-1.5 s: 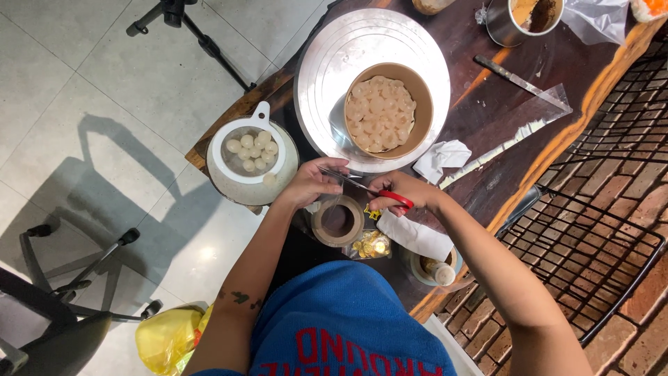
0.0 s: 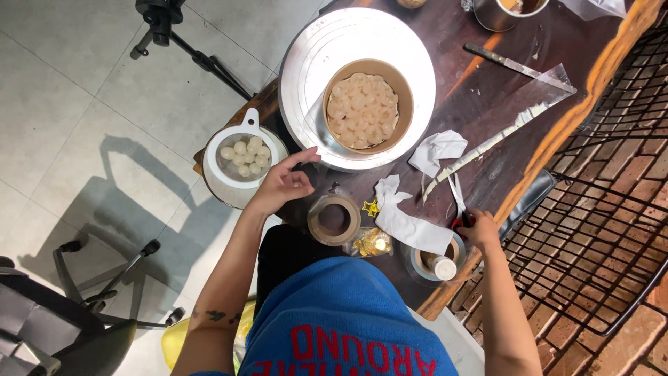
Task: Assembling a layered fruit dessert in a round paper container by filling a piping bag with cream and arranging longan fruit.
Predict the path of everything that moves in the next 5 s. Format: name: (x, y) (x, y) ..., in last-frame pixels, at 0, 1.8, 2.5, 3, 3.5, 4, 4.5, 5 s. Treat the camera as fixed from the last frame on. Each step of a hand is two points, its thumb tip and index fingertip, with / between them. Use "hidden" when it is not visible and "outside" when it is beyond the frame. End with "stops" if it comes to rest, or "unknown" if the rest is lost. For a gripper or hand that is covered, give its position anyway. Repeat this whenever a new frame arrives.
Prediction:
clear plastic collar strip: (316, 127) (448, 68) (360, 102) (369, 126) (367, 143) (372, 147) (372, 144) (381, 143)
left hand: (310, 193)/(315, 151) outside (275, 63)/(259, 63) (301, 87)/(286, 54) (321, 97)/(313, 70) (333, 107)/(341, 84) (346, 116)/(337, 88) (371, 94)/(376, 82)
right hand: (459, 232)/(470, 208) (463, 106)/(466, 94) (442, 133)/(440, 130) (437, 120)/(428, 127) (420, 116)/(414, 123) (405, 126)/(427, 84) (396, 133)/(402, 97) (391, 138)/(405, 101)

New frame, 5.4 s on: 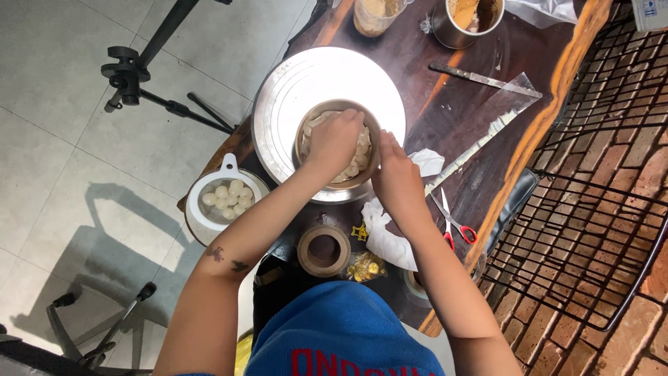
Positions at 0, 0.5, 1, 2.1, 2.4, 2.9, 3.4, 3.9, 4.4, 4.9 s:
clear plastic collar strip: (361, 178) (358, 181) (358, 184) (351, 195) (340, 195) (335, 189) (336, 181) (328, 179) stops
left hand: (349, 131)/(357, 118) (355, 140)/(371, 131) (360, 146)/(370, 136) (372, 159)/(383, 139) (366, 154)/(378, 133) (336, 150)/(355, 132) (300, 172)/(318, 169) (303, 170)/(300, 175) (304, 168)/(304, 170) (306, 172)/(317, 178)
right hand: (381, 170)/(385, 130) (372, 173)/(384, 114) (379, 172)/(396, 126) (364, 213)/(375, 172) (360, 196)/(351, 183) (368, 185)/(362, 179) (369, 188)/(351, 180) (363, 196)/(343, 186) (355, 199)/(333, 185) (350, 197)/(332, 184)

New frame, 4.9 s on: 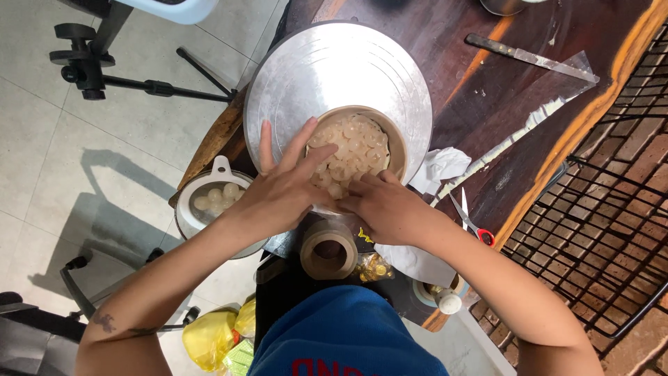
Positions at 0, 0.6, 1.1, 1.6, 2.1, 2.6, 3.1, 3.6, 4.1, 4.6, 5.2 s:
round brown paper container of longan dessert: (355, 157) (352, 157) (347, 162) (350, 161) (349, 161) (350, 160) (349, 160) (346, 161) (347, 159) (357, 162) (368, 160)
left hand: (310, 201)/(323, 208) (313, 206)/(317, 207) (326, 145)/(323, 115) (313, 133)/(316, 110) (316, 126)/(319, 120) (323, 122)/(324, 117) (326, 118)/(330, 114) (336, 114)/(338, 110) (338, 112)/(339, 108) (327, 126)/(327, 120) (354, 116)/(358, 109)
right hand: (360, 223)/(339, 205) (362, 228)/(339, 203) (377, 129)/(385, 103) (376, 123)/(378, 107) (373, 116)/(379, 111) (370, 114)/(375, 111) (373, 116)/(375, 112) (373, 116)/(376, 116) (376, 117)/(378, 117) (393, 147)/(407, 118) (407, 137)/(411, 117)

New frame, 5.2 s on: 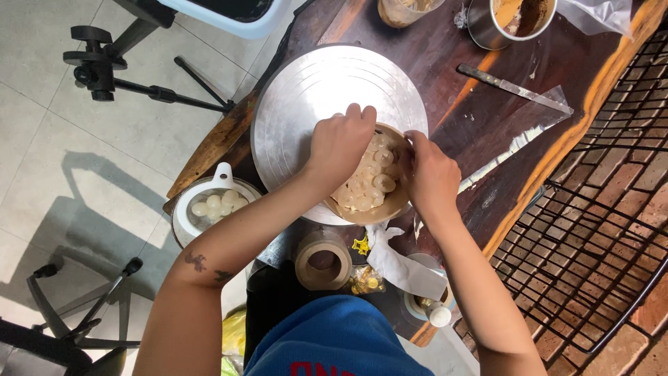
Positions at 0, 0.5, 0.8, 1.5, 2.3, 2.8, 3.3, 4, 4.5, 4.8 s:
left hand: (356, 131)/(360, 125) (376, 127)/(379, 124) (376, 125)/(377, 124) (350, 132)/(354, 126) (377, 137)/(381, 127) (394, 237)/(386, 218) (391, 236)/(397, 208) (328, 213)/(334, 207) (311, 185)/(322, 184) (307, 183)/(313, 182)
right hand: (404, 153)/(409, 135) (408, 154)/(410, 138) (408, 154)/(409, 138) (411, 163)/(419, 147) (420, 172)/(439, 143) (418, 190)/(431, 165) (428, 211)/(411, 192) (410, 222)/(396, 207) (360, 235)/(354, 212) (358, 238)/(345, 213)

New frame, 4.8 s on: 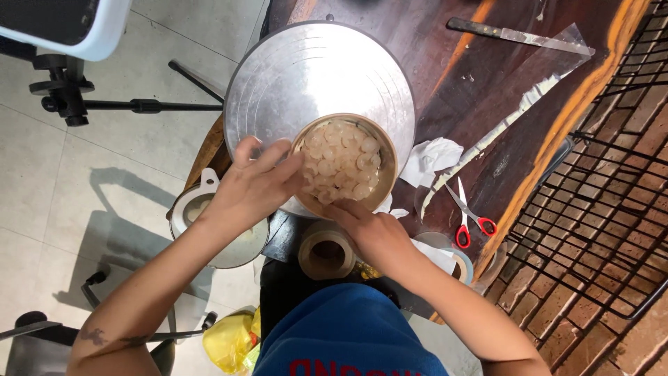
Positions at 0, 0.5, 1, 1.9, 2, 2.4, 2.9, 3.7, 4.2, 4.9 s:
round brown paper container of longan dessert: (343, 165) (342, 165) (341, 166) (336, 168) (335, 167) (334, 167) (333, 168) (330, 168) (325, 170) (328, 174)
left hand: (284, 181)/(291, 179) (290, 204)/(296, 203) (291, 201)/(298, 198) (288, 200)/(294, 196) (294, 211)/(300, 196) (301, 215)/(304, 198) (321, 213)/(319, 207) (316, 229)/(321, 214) (308, 226)/(304, 203) (283, 167)/(280, 138)
right hand: (346, 230)/(328, 207) (343, 227)/(339, 212) (337, 229)/(324, 209) (344, 228)/(339, 201) (351, 226)/(349, 201) (356, 222)/(355, 213) (362, 220)/(359, 203) (373, 216)/(364, 198) (364, 218)/(364, 196) (313, 131)/(316, 122)

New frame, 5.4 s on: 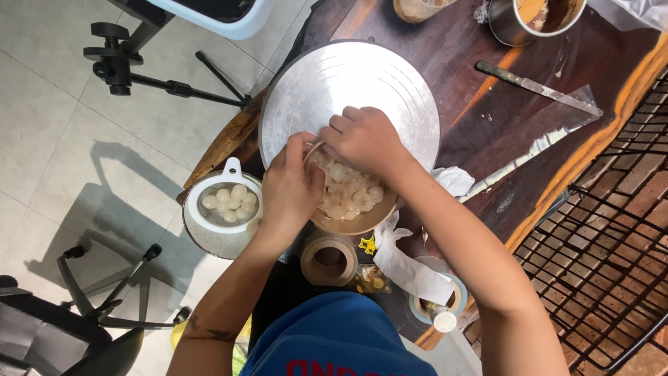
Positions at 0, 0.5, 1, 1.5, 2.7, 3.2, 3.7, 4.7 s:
round brown paper container of longan dessert: (351, 184) (350, 185) (351, 185) (352, 185) (355, 185) (357, 185) (358, 185) (367, 184)
left hand: (315, 166)/(309, 137) (314, 165)/(310, 135) (313, 172)/(312, 140) (319, 162)/(315, 136) (335, 152)/(327, 145) (356, 143)/(357, 127) (351, 141)/(354, 137) (374, 139)/(370, 137)
right hand: (327, 146)/(334, 138) (329, 150)/(332, 137) (331, 145)/(335, 142) (351, 139)/(355, 135) (380, 148)/(391, 147) (381, 150)/(390, 149) (383, 150)/(391, 147) (407, 162)/(418, 168)

